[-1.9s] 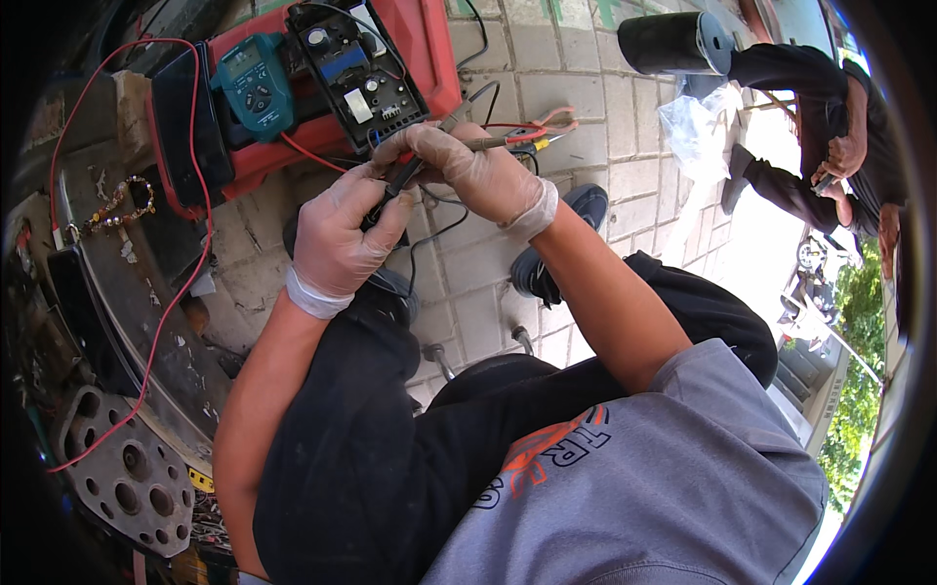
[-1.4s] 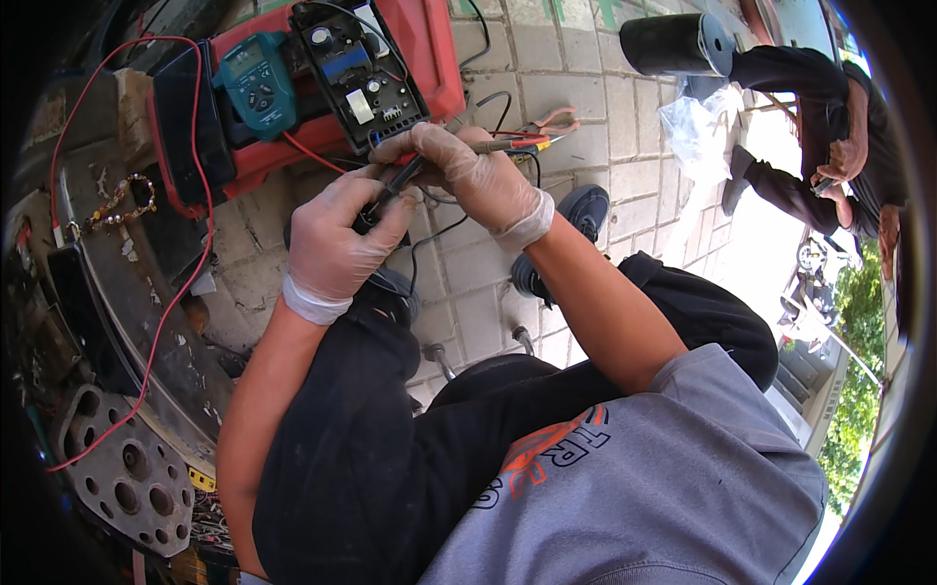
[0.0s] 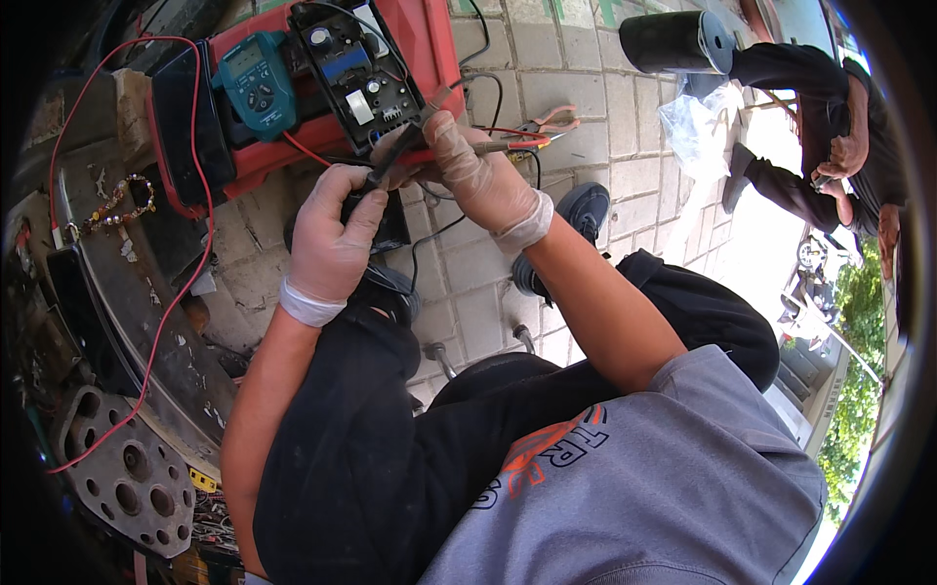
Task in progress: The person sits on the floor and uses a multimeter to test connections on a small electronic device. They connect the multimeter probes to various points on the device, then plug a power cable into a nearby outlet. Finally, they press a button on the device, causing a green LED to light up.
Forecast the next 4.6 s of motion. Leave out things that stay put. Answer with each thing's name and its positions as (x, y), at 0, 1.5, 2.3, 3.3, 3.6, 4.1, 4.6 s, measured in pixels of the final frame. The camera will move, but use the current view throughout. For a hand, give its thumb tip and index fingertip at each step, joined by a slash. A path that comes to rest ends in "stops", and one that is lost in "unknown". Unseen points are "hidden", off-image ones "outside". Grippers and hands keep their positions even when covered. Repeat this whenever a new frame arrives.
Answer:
red multimeter probe: (439, 154) (448, 192) (444, 195) (485, 176) (487, 207) stops
black multimeter probe: (410, 135) (348, 95) (341, 99) (490, 198) (503, 219) stops
black charger output connector with cable: (354, 205) (349, 222) (347, 222) (280, 215) (488, 71) (489, 5) (473, 152)
left hand: (377, 192)/(375, 184) (347, 164)/(363, 157) (344, 162)/(359, 158) (394, 400)/(402, 327) unknown
right hand: (437, 116)/(385, 152) (400, 186)/(411, 171) (394, 184)/(407, 171) (528, 176)/(533, 163) (707, 506)/(688, 390) (796, 306)/(725, 280) (752, 290)/(662, 287)

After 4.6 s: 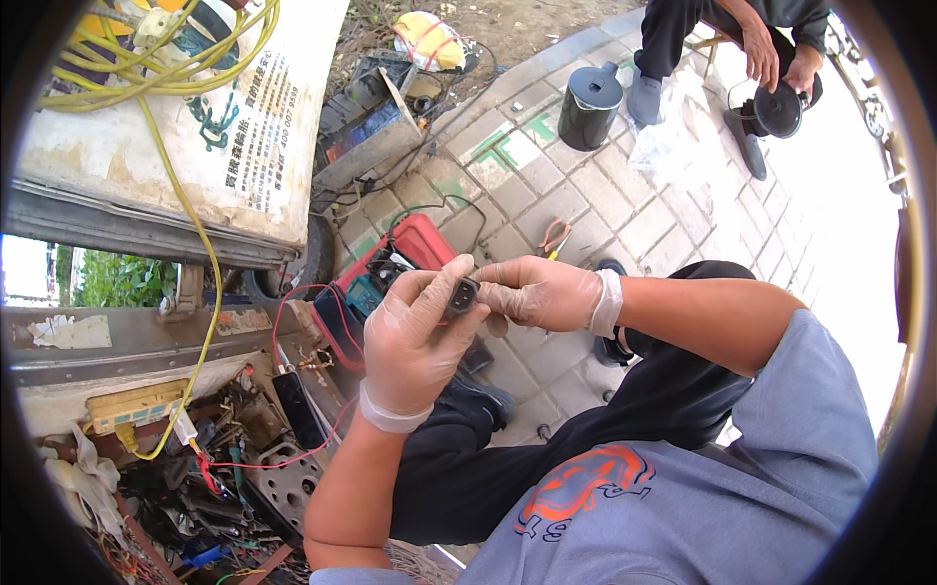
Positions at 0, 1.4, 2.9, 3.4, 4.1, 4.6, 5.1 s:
black charger output connector with cable: (461, 295) (540, 383) stops
black power plug with cable: hidden hidden (458, 213) (269, 226) (192, 412) (176, 403) (173, 401)
left hand: (483, 315)/(468, 260) (373, 353)/(353, 334) (446, 319)/(394, 244) (228, 345)/(253, 311) (180, 415)/(181, 417) (178, 403)/(171, 409) (176, 405)/(171, 411)
right hand: (472, 293)/(465, 312) (419, 298)/(425, 243) (479, 217)/(432, 197) (400, 377)/(398, 366) (433, 265)/(424, 256) (410, 309)/(399, 299) (412, 314)/(402, 302)

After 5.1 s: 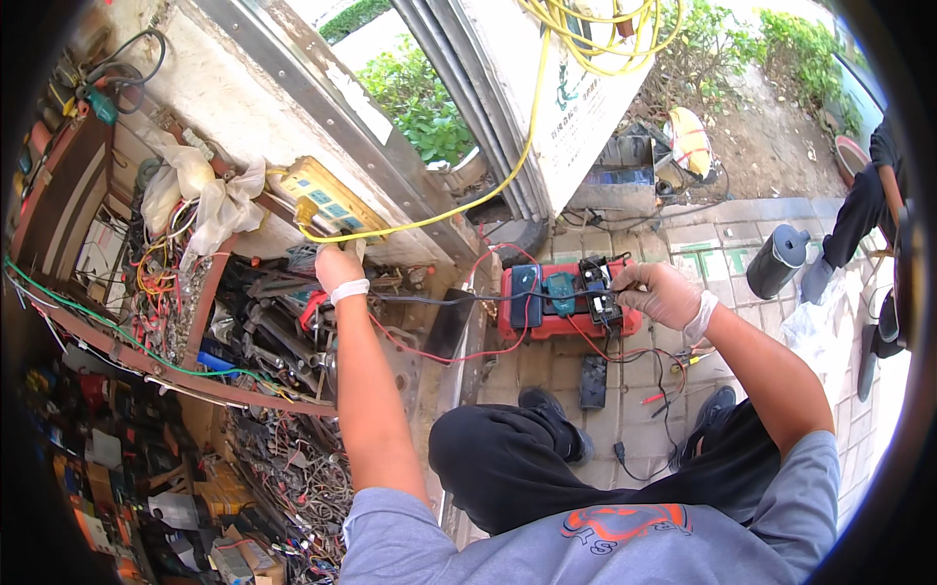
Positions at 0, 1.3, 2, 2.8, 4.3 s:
left hand: (352, 239)/(340, 240) (363, 262)/(348, 259) (626, 490)/(621, 471) (625, 479)/(630, 461) (695, 480)/(696, 472)
right hand: (622, 302)/(619, 292) (653, 270)/(647, 262) (741, 472)/(712, 461) (817, 497)/(757, 527) (694, 450)/(691, 387)

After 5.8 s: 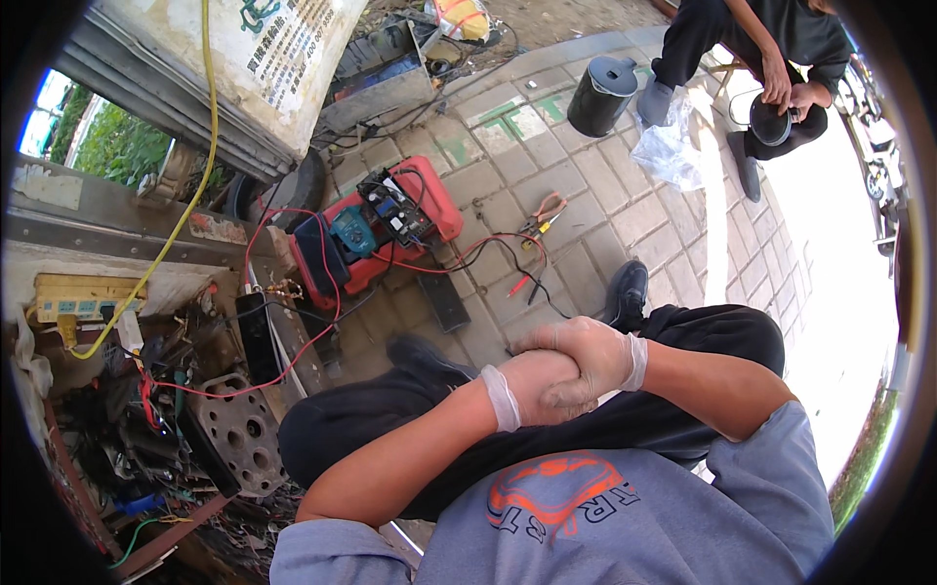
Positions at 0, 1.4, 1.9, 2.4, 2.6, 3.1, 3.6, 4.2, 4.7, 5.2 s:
open black charger with circuit board: (395, 206) (389, 204) (441, 201) (542, 268) (530, 283) (500, 213) (486, 207) (610, 185) (597, 225) (622, 199)
left hand: (589, 400)/(586, 396) (563, 353)/(537, 336) (535, 360)/(493, 356) (488, 307)/(467, 323) (294, 188)/(306, 219) (468, 298)/(446, 314) (410, 266)/(421, 268) (319, 297)/(316, 301) (451, 356)/(432, 341) (432, 341)/(421, 345)
right hand: (542, 408)/(518, 346) (406, 238)/(436, 188) (474, 251)/(500, 169) (542, 313)/(577, 211) (534, 325)/(561, 225) (512, 274)/(546, 175) (502, 266)/(536, 158) (584, 258)/(634, 116) (564, 277)/(610, 129) (576, 255)/(623, 130)

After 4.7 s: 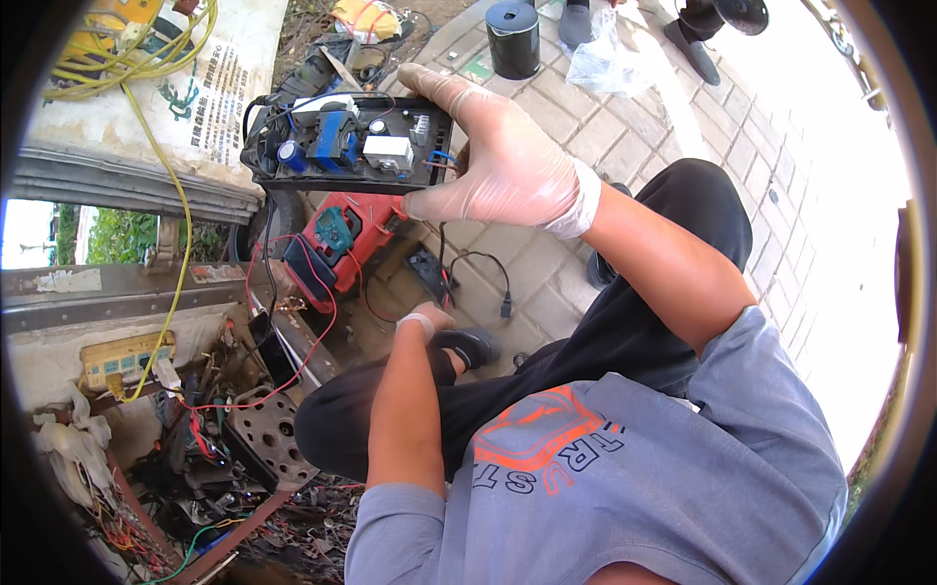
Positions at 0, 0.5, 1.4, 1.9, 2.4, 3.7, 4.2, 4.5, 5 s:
open black charger with circuit board: (351, 143) (378, 116) (392, 180) (360, 244) (427, 252) (418, 268) (424, 262) stops
left hand: (452, 322)/(435, 315) (421, 311)/(414, 318) (316, 232)/(382, 174) (298, 286)/(348, 190) (408, 276)/(422, 217) (426, 290)/(404, 236) (415, 286)/(412, 230) (412, 287)/(407, 229) (408, 276)/(417, 225)
right hand: (422, 198)/(409, 67) (428, 176)/(438, 60) (454, 235)/(447, 116) (439, 312)/(412, 175) (428, 277)/(418, 205) (419, 240)/(413, 227) (421, 235)/(415, 225) (419, 237)/(413, 225) (419, 231)/(420, 229)

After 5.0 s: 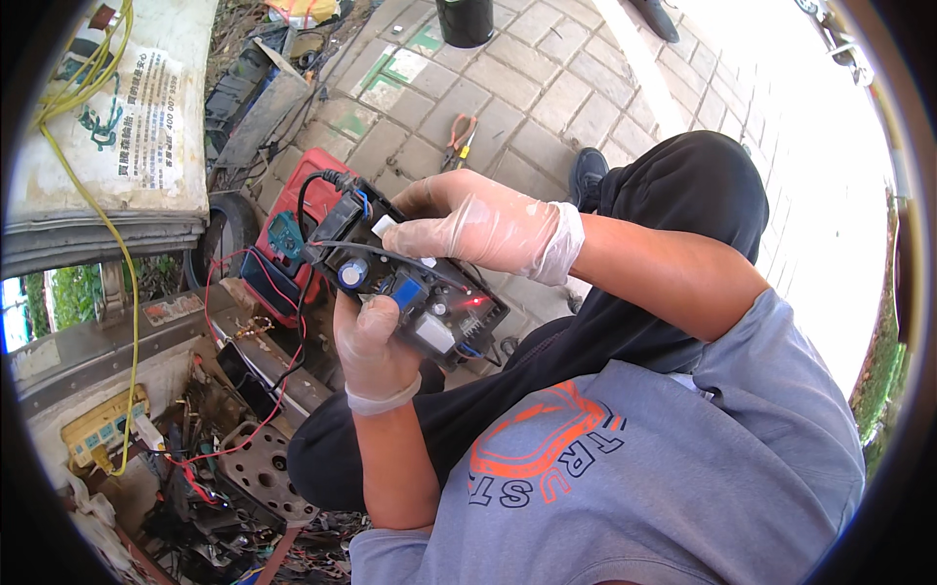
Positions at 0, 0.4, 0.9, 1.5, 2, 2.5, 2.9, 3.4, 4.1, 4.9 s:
left hand: (385, 301)/(382, 229) (391, 300)/(386, 228) (385, 302)/(384, 225) (401, 302)/(384, 232) (405, 304)/(375, 238) (401, 305)/(379, 232) (397, 310)/(374, 237) (397, 312)/(374, 237) (377, 320)/(380, 239) (383, 318)/(382, 245)
right hand: (388, 241)/(387, 232) (392, 239)/(393, 229) (389, 237)/(390, 231) (391, 216)/(392, 222) (387, 245)/(387, 226) (397, 258)/(409, 239) (396, 258)/(406, 240) (397, 258)/(407, 242) (392, 266)/(398, 246) (404, 273)/(407, 236)

